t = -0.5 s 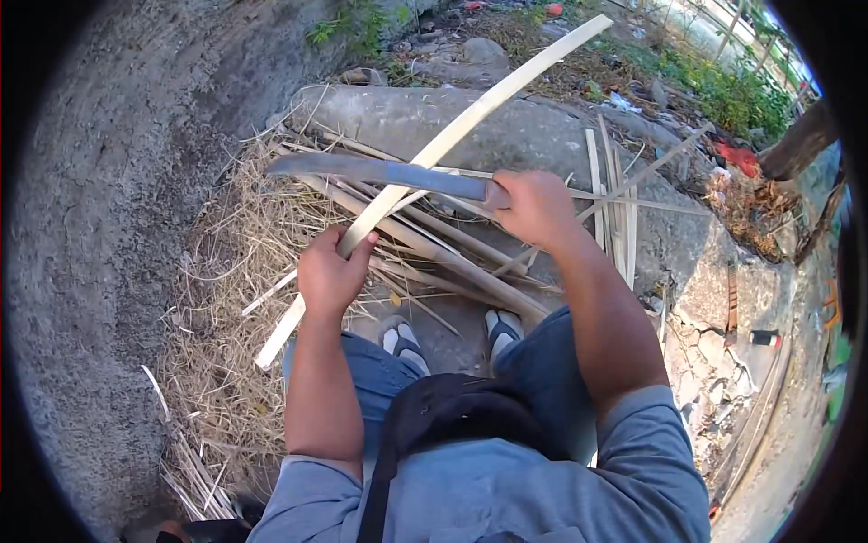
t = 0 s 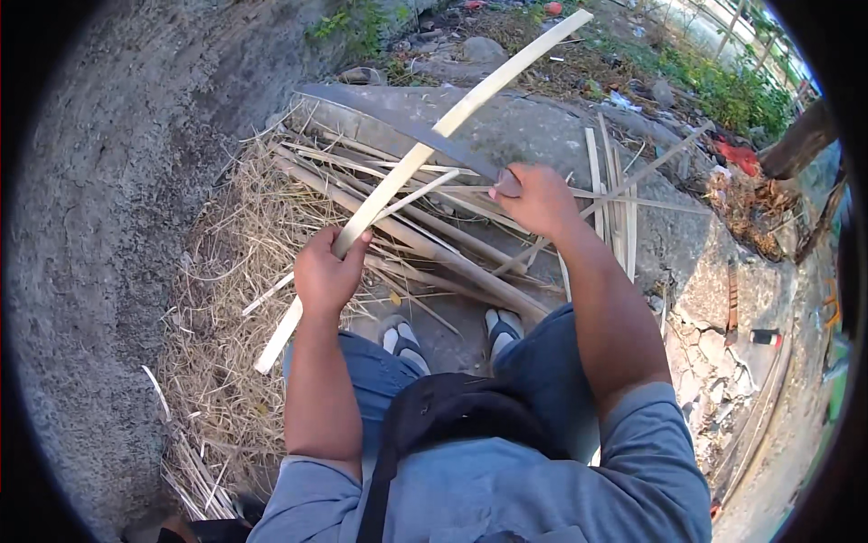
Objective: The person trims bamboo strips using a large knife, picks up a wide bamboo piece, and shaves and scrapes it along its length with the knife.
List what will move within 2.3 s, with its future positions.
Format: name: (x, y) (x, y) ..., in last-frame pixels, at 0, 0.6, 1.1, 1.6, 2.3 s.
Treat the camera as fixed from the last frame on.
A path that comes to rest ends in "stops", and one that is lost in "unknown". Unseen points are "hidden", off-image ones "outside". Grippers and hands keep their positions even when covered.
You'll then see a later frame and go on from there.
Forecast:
large steel knife: (418, 132) (432, 118) (395, 178) (435, 119) (425, 127)

